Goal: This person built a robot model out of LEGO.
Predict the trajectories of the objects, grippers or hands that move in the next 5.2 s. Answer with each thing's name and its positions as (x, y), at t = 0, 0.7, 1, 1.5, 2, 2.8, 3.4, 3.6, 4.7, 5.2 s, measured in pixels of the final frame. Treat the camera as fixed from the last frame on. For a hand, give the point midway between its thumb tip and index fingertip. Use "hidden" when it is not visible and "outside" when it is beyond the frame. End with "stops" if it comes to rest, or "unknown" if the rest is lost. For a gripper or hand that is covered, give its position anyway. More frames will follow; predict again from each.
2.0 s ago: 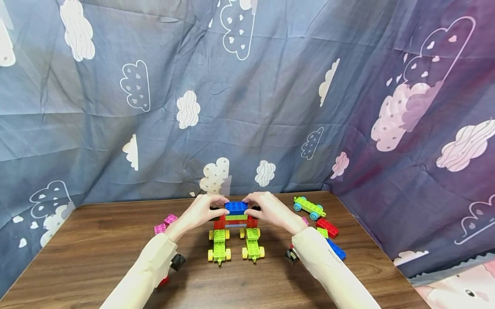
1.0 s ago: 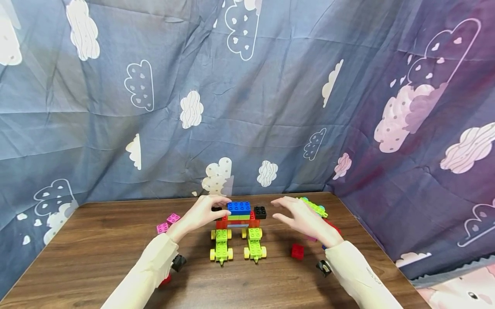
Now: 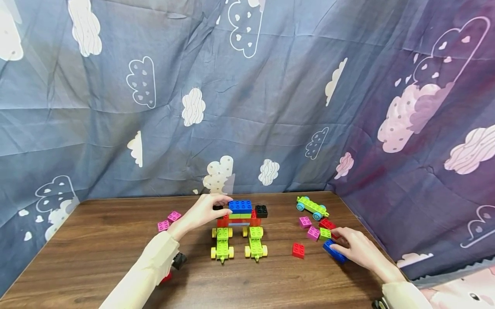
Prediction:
blue 2x4 brick: (335, 251) (336, 252) (336, 251) (326, 238) (312, 224) (282, 206) (264, 201) (259, 200) (243, 201) (241, 201)
right hand: (338, 240) (344, 255) (344, 252) (335, 238) (322, 225) (292, 206) (274, 200) (270, 199) (254, 200) (251, 201)

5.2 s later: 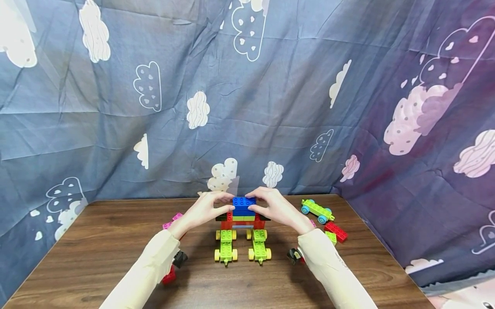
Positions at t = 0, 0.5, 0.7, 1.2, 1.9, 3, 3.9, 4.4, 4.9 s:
left hand: (242, 204) (243, 203) (244, 204) (244, 204) (244, 205) (244, 206) (244, 205) (237, 202) (216, 208)

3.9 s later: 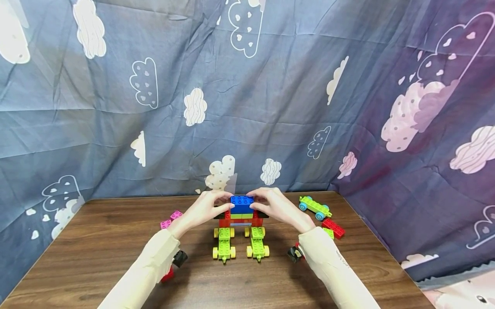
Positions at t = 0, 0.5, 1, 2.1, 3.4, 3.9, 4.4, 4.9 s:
red 2x4 brick: hidden (180, 231) (180, 231) (182, 228) (188, 231) (188, 219) (189, 204) (201, 194)
left hand: (242, 203) (234, 200) (214, 205) (194, 232) (196, 231) (195, 218) (196, 204) (208, 193)

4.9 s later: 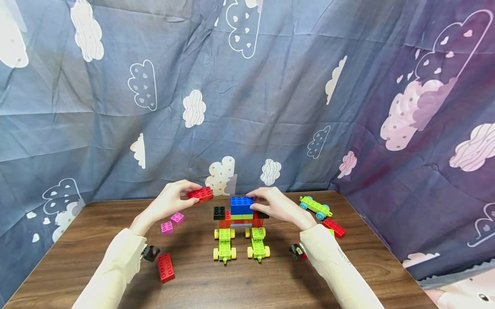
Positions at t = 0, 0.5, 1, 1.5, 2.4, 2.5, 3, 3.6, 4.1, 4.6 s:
red 2x4 brick: (200, 195) (216, 192) (226, 194) (229, 196) stops
left hand: (207, 194) (224, 192) (234, 194) (237, 196) (239, 198) stops

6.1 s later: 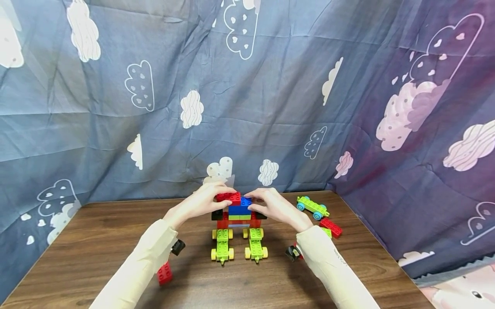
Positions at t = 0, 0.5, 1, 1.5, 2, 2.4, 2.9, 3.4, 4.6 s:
red 2x4 brick: (331, 227) (331, 227) (331, 227) (331, 227) (331, 228) (340, 230) (345, 231) (339, 221) (282, 198)
left hand: (242, 200) (240, 198) (233, 198) (232, 199) (232, 199) (232, 199) (231, 198) stops
right hand: (254, 202) (256, 203) (290, 199) (331, 213) (340, 226) (349, 229) (352, 229) (348, 222) (289, 199)

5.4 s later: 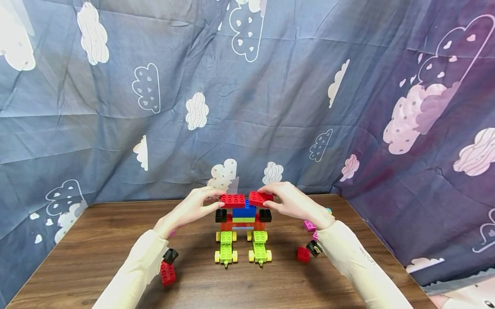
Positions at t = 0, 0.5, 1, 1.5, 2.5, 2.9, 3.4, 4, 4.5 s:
left hand: (233, 200) (233, 201) (233, 200) (233, 201) (233, 201) (234, 201) (233, 202) (233, 202) (216, 215)
right hand: (268, 199) (263, 200) (259, 200) (258, 200) (258, 201) (258, 201) (260, 201) (271, 201) (271, 201)

